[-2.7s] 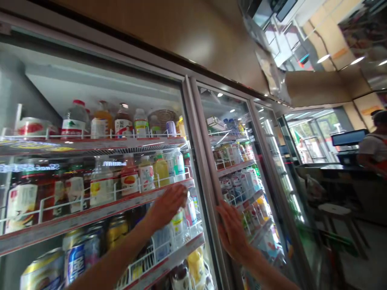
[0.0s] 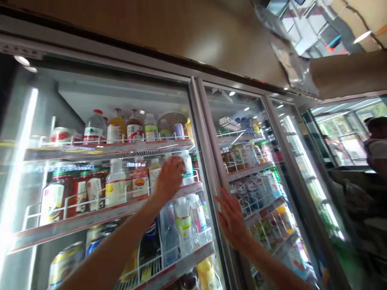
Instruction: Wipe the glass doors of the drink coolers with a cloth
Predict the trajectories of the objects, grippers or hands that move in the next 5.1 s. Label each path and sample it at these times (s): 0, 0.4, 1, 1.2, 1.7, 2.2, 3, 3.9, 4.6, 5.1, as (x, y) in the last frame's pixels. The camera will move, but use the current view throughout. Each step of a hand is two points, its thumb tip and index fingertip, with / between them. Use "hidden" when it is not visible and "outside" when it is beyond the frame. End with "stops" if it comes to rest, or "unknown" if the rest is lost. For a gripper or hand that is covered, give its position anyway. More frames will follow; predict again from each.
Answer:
small beige cloth: (180, 164) (204, 182) (169, 190) (149, 194) (116, 213) (1, 205) (110, 222) (114, 233) (194, 174) (198, 175)
left hand: (183, 182)/(186, 172) (203, 196)/(209, 186) (162, 203)/(170, 191) (141, 206)/(148, 193) (99, 219)/(113, 204) (35, 232)/(40, 210) (98, 232)/(102, 212) (77, 254)/(67, 229) (77, 251)/(66, 230) unknown
right hand: (222, 213)/(215, 199) (236, 214)/(229, 200) (189, 199)/(185, 186) (185, 202)/(183, 188) (186, 204)/(183, 191) (186, 205)/(184, 192) (181, 206)/(179, 193) (139, 227)/(135, 213) (191, 188)/(187, 175) (196, 187)/(198, 172)

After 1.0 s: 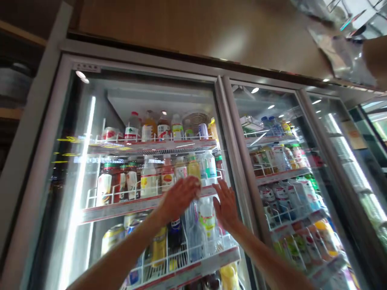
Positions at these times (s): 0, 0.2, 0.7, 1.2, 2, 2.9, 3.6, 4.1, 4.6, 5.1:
small beige cloth: (197, 188) (179, 189) (152, 204) (75, 187) (147, 211) (151, 221) (222, 173) (224, 175) (224, 176) (209, 183)
left hand: (191, 199)/(198, 189) (172, 200)/(178, 188) (139, 207)/(149, 195) (95, 211)/(98, 194) (138, 218)/(142, 201) (123, 235)/(117, 213) (123, 232)/(117, 213) unknown
right hand: (216, 198)/(212, 185) (211, 201)/(209, 187) (213, 204)/(210, 189) (212, 204)/(210, 191) (208, 205)/(206, 191) (171, 219)/(167, 206) (219, 188)/(214, 174) (222, 187)/(224, 172) (209, 188)/(214, 174) (196, 202)/(202, 186)

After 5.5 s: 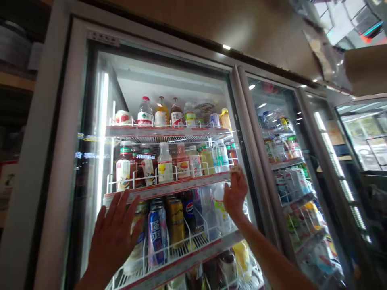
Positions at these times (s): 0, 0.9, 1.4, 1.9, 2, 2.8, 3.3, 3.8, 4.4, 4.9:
small beige cloth: (236, 172) (193, 203) (218, 174) (221, 171) (190, 198) (222, 185) (225, 204) (208, 238) (242, 218) (180, 252)
left hand: (139, 218)/(139, 199) (143, 218)/(139, 200) (143, 227)/(142, 208) (145, 230)/(142, 210) (144, 230)/(143, 210) (148, 229)/(142, 209) (148, 230)/(143, 211) (161, 264)/(163, 244) (163, 267)/(161, 244) (159, 271)/(159, 248)
right hand: (222, 191)/(227, 176) (211, 208)/(206, 193) (213, 193)/(211, 179) (215, 194)/(213, 179) (207, 203)/(202, 188) (219, 203)/(217, 188) (220, 224)/(221, 205) (222, 249)/(215, 229) (230, 247)/(229, 226) (201, 257)/(196, 235)

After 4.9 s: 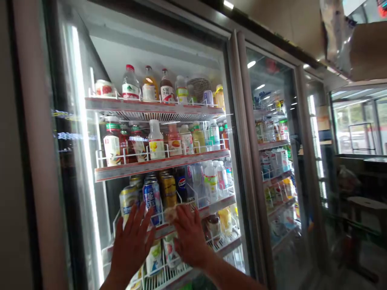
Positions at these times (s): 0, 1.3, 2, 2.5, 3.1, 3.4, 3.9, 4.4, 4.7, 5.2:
small beige cloth: (171, 214) (205, 184) (221, 167) (188, 181) (118, 215) (76, 202) (53, 175) (57, 50) (68, 73) (94, 65)
left hand: (153, 228)/(151, 211) (131, 234)/(125, 216) unknown
right hand: (189, 218)/(185, 202) (206, 199)/(200, 187) (212, 186)/(210, 175) (194, 196)/(192, 183) (131, 226)/(115, 216) (89, 221)/(74, 208) (56, 184)/(55, 170) (61, 82)/(64, 66) (76, 97)/(75, 81) (99, 99)/(91, 86)

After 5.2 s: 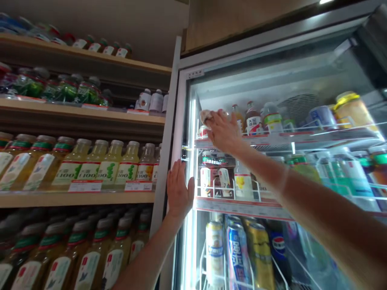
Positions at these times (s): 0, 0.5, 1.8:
small beige cloth: (207, 117) (191, 169) (201, 142)
left hand: (191, 181)/(185, 164) (185, 199)/(183, 182) (187, 200)/(184, 183)
right hand: (206, 140)/(203, 131) (202, 173)/(192, 161) (206, 157)/(201, 145)

